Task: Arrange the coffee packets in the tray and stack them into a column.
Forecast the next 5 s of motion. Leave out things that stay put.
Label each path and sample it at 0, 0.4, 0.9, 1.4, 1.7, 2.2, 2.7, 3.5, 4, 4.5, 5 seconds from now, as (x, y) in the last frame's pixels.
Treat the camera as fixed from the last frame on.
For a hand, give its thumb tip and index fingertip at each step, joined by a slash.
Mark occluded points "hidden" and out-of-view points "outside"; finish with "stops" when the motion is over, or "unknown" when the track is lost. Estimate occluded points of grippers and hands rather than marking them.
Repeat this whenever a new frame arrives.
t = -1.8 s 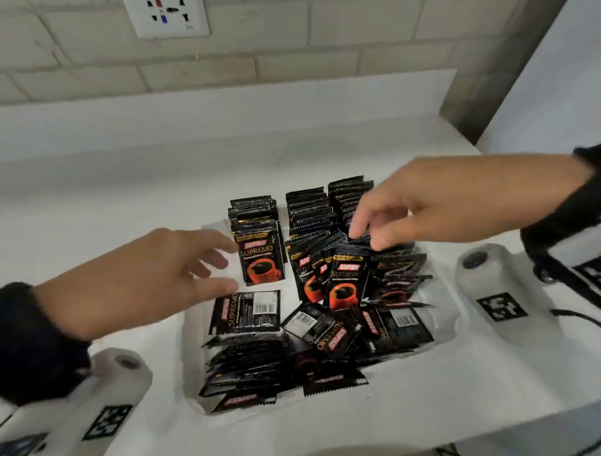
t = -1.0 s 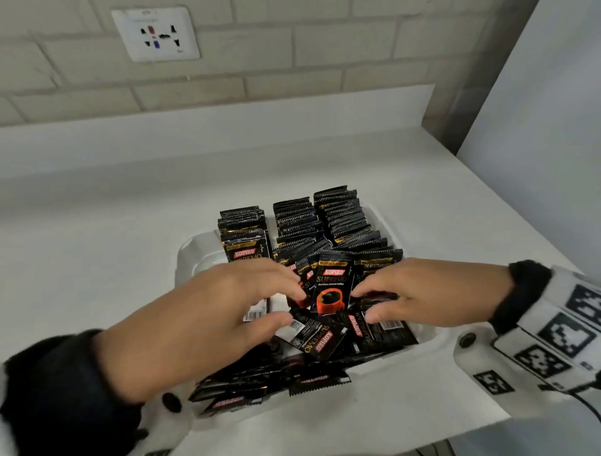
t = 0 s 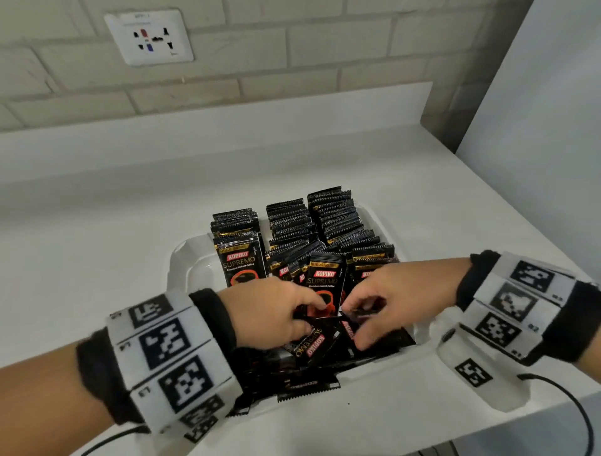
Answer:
black coffee packet with barcode: (308, 342) (317, 359) (318, 367) (285, 342) (285, 342) (285, 342) (285, 342) (284, 347) (289, 352) (281, 353) (292, 328)
black coffee packet with barcode: (226, 308) (226, 308) (226, 308) (226, 308) (229, 316) (230, 331) (235, 335) hidden hidden hidden (222, 357)
stack of black coffee packets: (255, 360) (255, 360) (255, 360) (255, 360) (255, 360) (208, 372) (210, 373) (208, 370) (196, 360) (188, 351) hidden
pile of black coffee packets: (374, 337) (364, 348) (369, 342) (357, 355) (360, 357) (360, 357) (365, 354) (338, 364) stops
left hand: (322, 324)/(339, 299) (319, 329)/(336, 308) (328, 332)/(336, 324) (217, 342)/(236, 300) (243, 340)/(240, 302) (237, 356)/(234, 303) (232, 350)/(241, 323) (239, 386)/(255, 361) (234, 353)/(243, 357) (221, 341)/(226, 341) (211, 255)/(219, 229)
right hand: (345, 349)/(337, 323) (376, 386)/(328, 325) (372, 350)/(338, 343) (370, 376)/(325, 348) (370, 379)/(326, 339) (366, 382)/(326, 334) (369, 387)/(326, 332) (284, 369)/(263, 335) (283, 379)/(262, 332) (284, 338)/(275, 338) (327, 227)/(326, 206)

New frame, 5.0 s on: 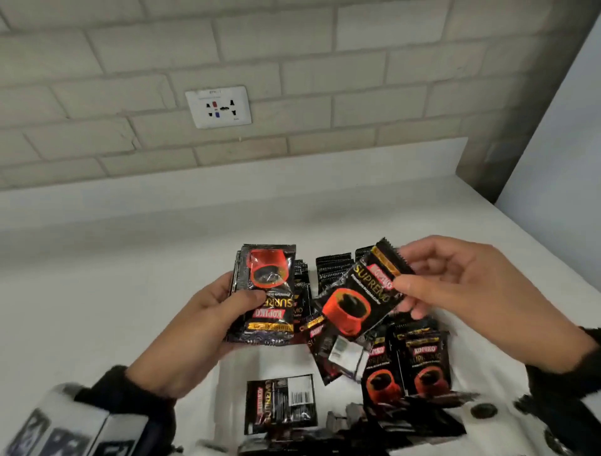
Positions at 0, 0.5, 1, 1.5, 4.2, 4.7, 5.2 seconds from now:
stack of black coffee packets: (264, 294) (319, 301) (295, 312) (196, 298) (224, 317) (252, 258) (370, 230)
black Kopiko coffee packet: (364, 290) (344, 298) (326, 320) (254, 297) (326, 283) stops
black Kopiko coffee packet: hidden hidden hidden hidden (229, 324) (256, 265) (392, 257)
left hand: (278, 307)/(281, 280) (331, 289)/(350, 292) (321, 324)/(327, 298) (236, 300)/(237, 284) (240, 310)/(242, 298) (269, 254)/(266, 240) (411, 263)/(403, 237)
right hand: (391, 290)/(388, 270) (363, 283)/(365, 249) (352, 295)/(365, 242) (261, 277)/(263, 258) (481, 370)/(457, 324) (519, 314)/(480, 286) (443, 271)/(425, 240)

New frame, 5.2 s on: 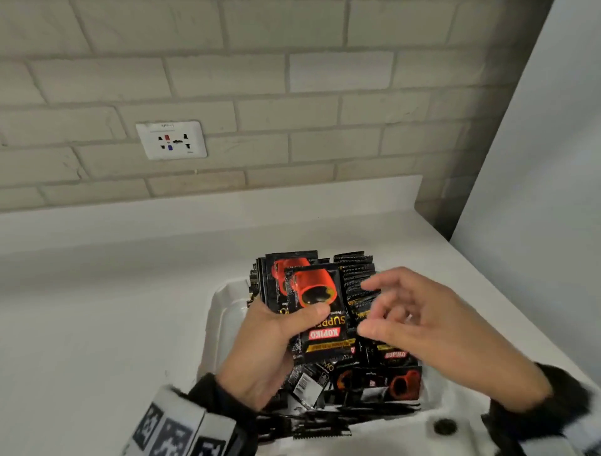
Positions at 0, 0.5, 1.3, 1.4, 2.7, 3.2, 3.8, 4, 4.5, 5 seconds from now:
stack of black coffee packets: (286, 287) (270, 315) (197, 315) (166, 315) (255, 328) (260, 320) (248, 306) (244, 290) (241, 287) (237, 278)
black Kopiko coffee packet: (319, 312) (360, 280) (339, 264) (319, 256) (261, 296) (270, 288) hidden hidden hidden hidden
black Kopiko coffee packet: hidden hidden hidden hidden hidden hidden (261, 312) (271, 303) (283, 295) (277, 298)
left hand: (334, 320)/(331, 289) (268, 295)/(289, 288) (217, 300)/(224, 289) (186, 293)/(192, 286) (269, 328)/(276, 320) (270, 319)/(277, 307) (273, 313)/(274, 290) (278, 299)/(284, 281) (265, 278)/(277, 274) (271, 278)/(268, 262)
right hand: (355, 337)/(349, 296) (369, 334)/(356, 289) (344, 281)/(350, 267) (325, 262)/(325, 250) (272, 295)/(250, 284) (270, 266)/(257, 250) (266, 277)/(277, 266) (266, 286)/(276, 280) (278, 277)/(284, 262) (268, 276)/(277, 265)

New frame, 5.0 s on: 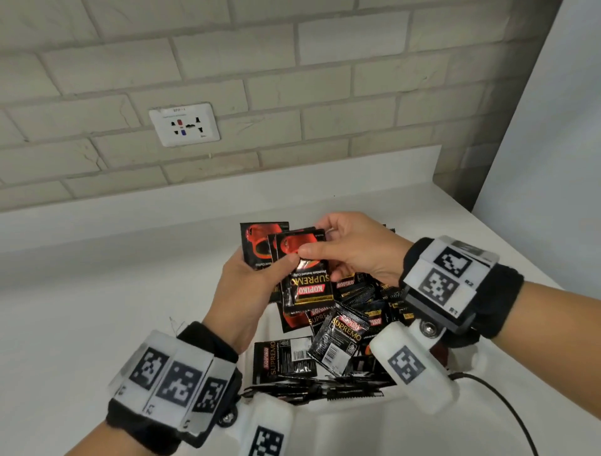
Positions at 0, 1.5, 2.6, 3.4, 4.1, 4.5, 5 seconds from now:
stack of black coffee packets: (264, 252) (301, 328) (300, 302) (283, 282) (288, 295) (293, 299) (291, 293)
black Kopiko coffee packet: (303, 271) (290, 294) (295, 277) hidden hidden hidden hidden
left hand: (298, 250)/(293, 236) (305, 337)/(296, 340) (295, 315)/(294, 318) (289, 303)/(301, 290) (280, 283)/(273, 283) (286, 284)/(278, 273) (330, 308)/(331, 291)
right hand: (294, 249)/(302, 239) (278, 284)/(255, 272) (293, 231)/(284, 215) (291, 261)/(276, 243) (335, 244)/(325, 230) (365, 259)/(355, 244) (484, 344)/(425, 311)

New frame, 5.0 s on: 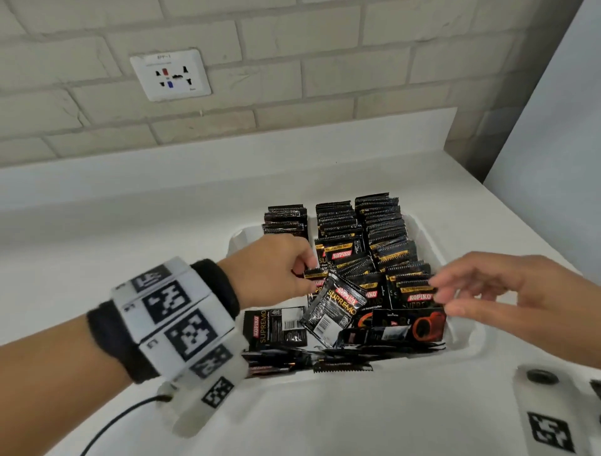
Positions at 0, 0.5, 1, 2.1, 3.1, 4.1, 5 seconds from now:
black coffee packet with barcode: (333, 309) (348, 301) (287, 301) (282, 274) hidden hidden hidden
bunch of black coffee packets: (277, 360) (277, 360) (277, 360) (277, 360) (270, 357) (286, 345) (295, 351)
left hand: (322, 279)/(324, 261) (341, 288)/(370, 279) (271, 287)/(298, 293) (273, 261)/(275, 246) (265, 334)/(289, 310) (274, 348)/(288, 316) (287, 393)/(306, 333)
right hand: (490, 327)/(424, 286) (502, 370)/(439, 324) (493, 374)/(427, 328) (492, 376)/(431, 341) (453, 380)/(411, 356) (441, 369)/(401, 352) (485, 411)/(402, 348)

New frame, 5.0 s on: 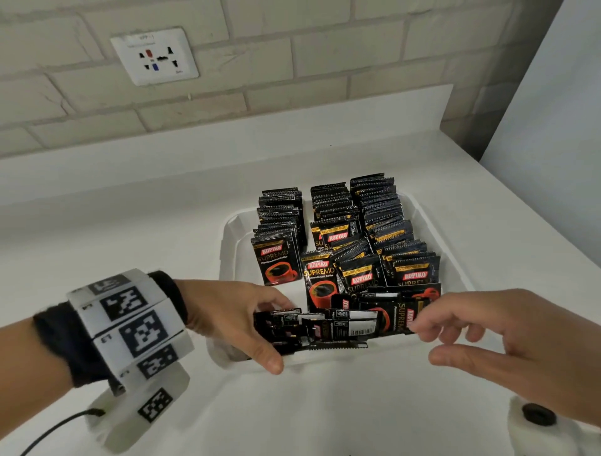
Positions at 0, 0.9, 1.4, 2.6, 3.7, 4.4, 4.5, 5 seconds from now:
bunch of black coffee packets: (293, 331) (250, 255) (331, 270) (297, 258) (290, 255) (54, 227) (26, 234) (56, 240)
black Kopiko coffee packets: hidden hidden (334, 268) (348, 256) (335, 293) (244, 228) (247, 230) (277, 263)
left hand: (286, 371)/(304, 314) (254, 264)/(254, 249) (345, 272)/(346, 253) (305, 253)/(327, 241) (325, 304)/(316, 257) (129, 217)/(135, 201) (102, 223)/(106, 205) (140, 241)/(154, 218)
right hand: (480, 375)/(398, 321) (471, 336)/(409, 300) (344, 272)/(360, 237) (345, 278)/(358, 248) (350, 258)/(336, 198) (242, 207)/(231, 194) (245, 212)/(233, 199) (269, 242)/(273, 235)

